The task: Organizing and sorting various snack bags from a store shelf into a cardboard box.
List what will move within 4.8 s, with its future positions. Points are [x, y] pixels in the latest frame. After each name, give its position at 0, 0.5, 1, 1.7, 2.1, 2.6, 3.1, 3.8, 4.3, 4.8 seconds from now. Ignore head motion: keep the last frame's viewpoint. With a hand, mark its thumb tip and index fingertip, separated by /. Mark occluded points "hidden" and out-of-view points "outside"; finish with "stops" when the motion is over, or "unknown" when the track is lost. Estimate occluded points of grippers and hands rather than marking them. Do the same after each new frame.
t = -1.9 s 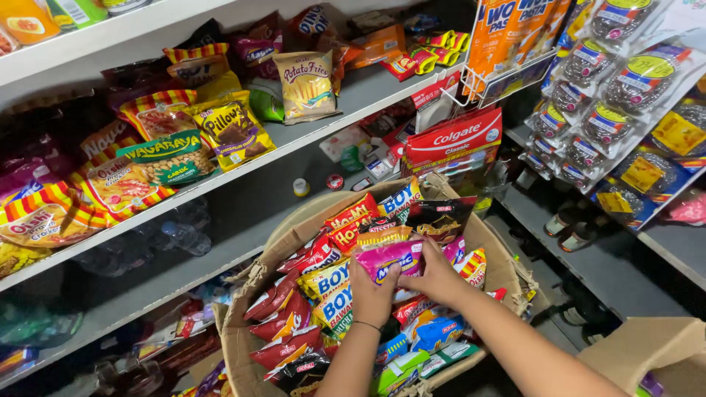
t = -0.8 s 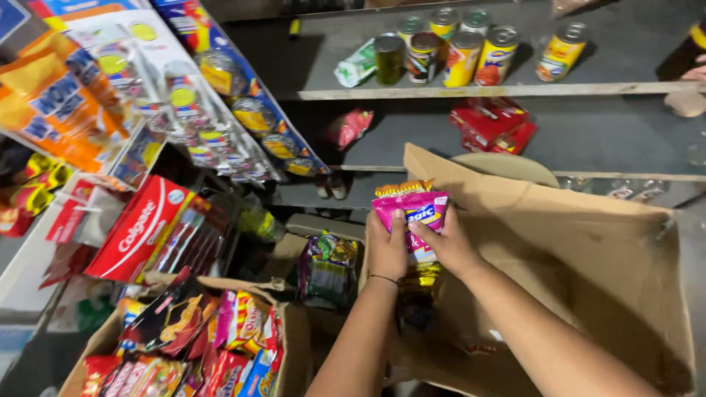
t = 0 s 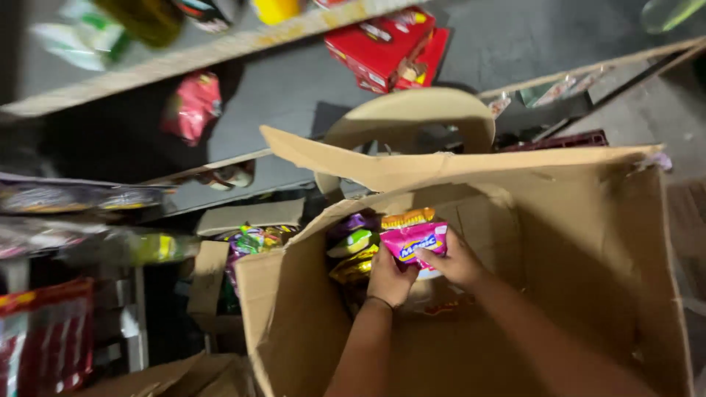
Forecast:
pink Magic and orange snack packs: [415, 241] [398, 223] [403, 215] [378, 211] stops
left hand: [417, 264]/[400, 235] [390, 229]/[366, 210] [402, 221]/[384, 207] [351, 387]/[325, 355] outside outside outside outside outside outside
right hand: [419, 252]/[422, 228] [406, 230]/[411, 205] [412, 228]/[431, 200] [349, 314]/[341, 272] outside outside outside outside outside outside

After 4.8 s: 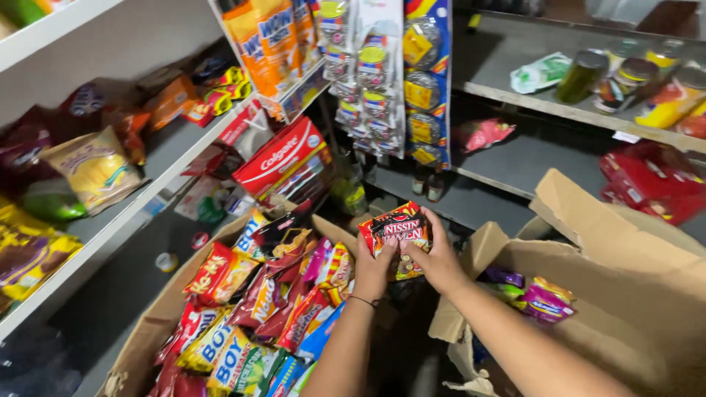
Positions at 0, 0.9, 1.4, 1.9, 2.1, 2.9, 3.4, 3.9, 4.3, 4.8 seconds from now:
red and black Nissin Ramen pack: [399, 237] [561, 267] [517, 283] [505, 290] [509, 291] [520, 284] [536, 304] stops
left hand: [393, 239]/[380, 224] [576, 247]/[564, 233] [515, 271]/[509, 250] [510, 267]/[503, 253] [515, 270]/[498, 248] [525, 272]/[497, 248] [480, 249]/[463, 220] [322, 260]/[303, 240] [263, 263]/[237, 254] [260, 251]/[240, 245]
right hand: [404, 243]/[420, 209] [588, 254]/[626, 237] [525, 262]/[543, 259] [517, 282]/[536, 276] [516, 281]/[536, 275] [532, 282]/[545, 261] [488, 239]/[490, 216] [334, 244]/[327, 221] [292, 238]/[300, 215] [272, 246]/[282, 207]

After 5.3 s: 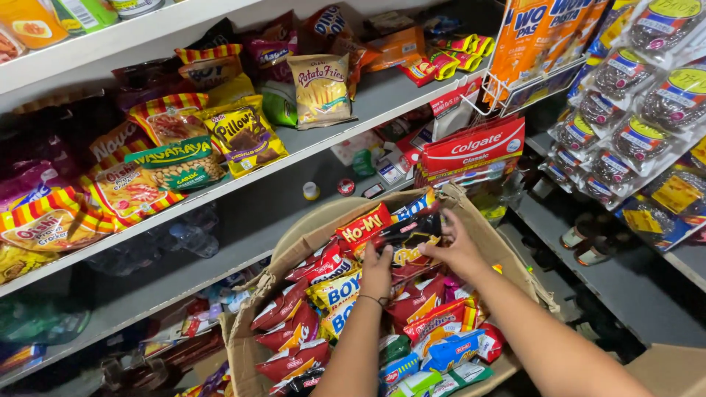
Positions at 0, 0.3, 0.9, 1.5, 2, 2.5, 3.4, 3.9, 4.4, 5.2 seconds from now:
black Piattos chip bag: [411, 243] [380, 240] [390, 246] [649, 353] outside outside outside outside outside outside
red Ho-Mi noodle pack: [365, 229] [360, 223] [378, 222] [639, 306] outside outside outside outside hidden hidden
red Rinbee snack bag: [438, 322] [438, 322] [438, 322] [438, 322] [438, 322] [438, 322] [438, 322] [438, 322] [438, 322] [477, 294]
left hand: [390, 246]/[386, 236] [360, 245]/[354, 236] [384, 255]/[352, 236] [656, 366]/[633, 313] outside outside outside outside outside [450, 299]/[442, 282]
right hand: [425, 245]/[452, 209] [391, 248]/[400, 233] [405, 257]/[426, 218] [664, 383]/[682, 350] outside outside outside outside outside [494, 290]/[483, 268]

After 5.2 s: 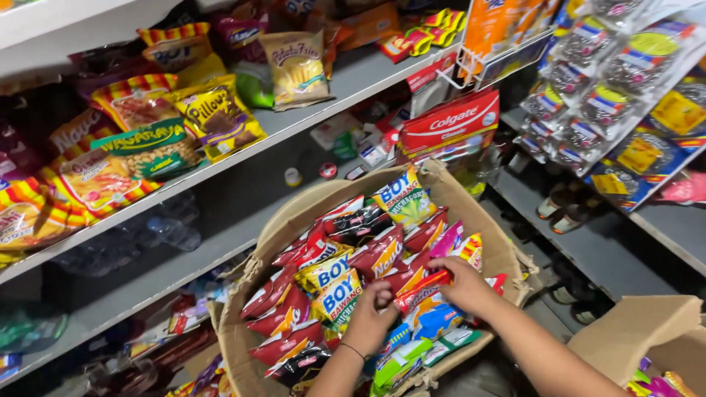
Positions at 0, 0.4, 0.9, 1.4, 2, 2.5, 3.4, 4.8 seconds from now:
red Rinbee snack bag: [424, 294] [418, 302] [396, 238] [400, 207] [448, 239] [705, 356] outside outside
Boy Bawang snack bag: [404, 198] [404, 198] [404, 198] [377, 189] [440, 201] outside outside hidden
left hand: [395, 303]/[386, 284] [401, 315]/[387, 294] [369, 245]/[372, 240] [390, 213]/[372, 202] [441, 226]/[422, 211] outside outside outside
right hand: [442, 289]/[430, 265] [436, 297]/[427, 282] [406, 241]/[413, 218] [409, 209]/[415, 194] [454, 241]/[462, 216] outside outside outside

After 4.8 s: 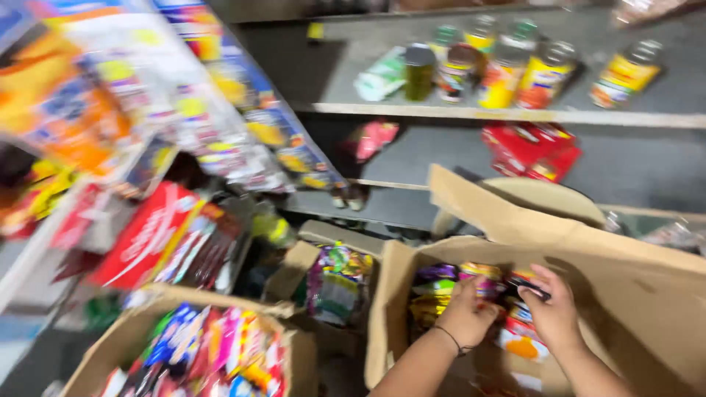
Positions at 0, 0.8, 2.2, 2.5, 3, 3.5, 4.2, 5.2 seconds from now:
blue Mr. Chips bag: hidden outside outside [237, 373] [326, 283] [488, 281] [459, 348] hidden
blue Nissin Ramen pack: hidden hidden outside outside [306, 340] [480, 308] [452, 357] [449, 318]
left hand: [492, 308]/[478, 275] outside outside outside [286, 362]/[261, 329] [469, 314]/[462, 280] [438, 348]/[431, 339] [404, 303]/[392, 281]
right hand: [521, 291]/[533, 267] outside outside outside [310, 394]/[322, 311] [481, 330]/[491, 292] [466, 361]/[474, 345] [428, 280]/[421, 271]

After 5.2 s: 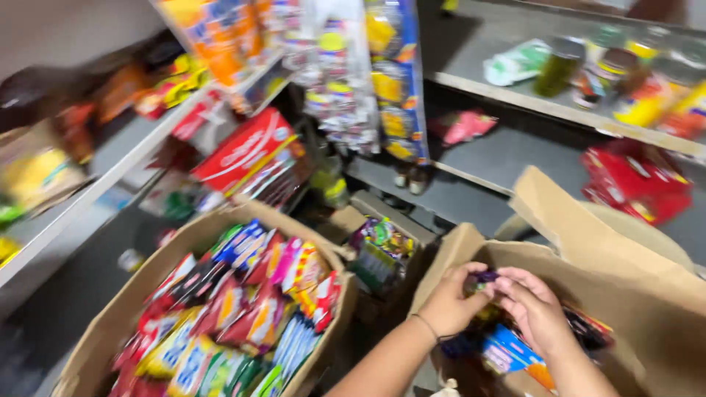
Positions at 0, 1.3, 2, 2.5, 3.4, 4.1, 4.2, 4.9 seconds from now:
green Magic and dark green snack packs: hidden outside [217, 337] [457, 259] [612, 336] [636, 330] [636, 337] [631, 331]
left hand: [491, 290]/[481, 267] outside [255, 360]/[215, 331] [446, 289]/[435, 239] [592, 364]/[587, 332] [622, 332]/[617, 319] [622, 328]/[615, 310] [615, 342]/[594, 306]
right hand: [512, 281]/[504, 271] [258, 388]/[256, 375] [245, 348]/[265, 266] [467, 285]/[489, 231] [590, 359]/[622, 352] [617, 354]/[652, 380] [598, 362]/[616, 380] [581, 383]/[583, 380]

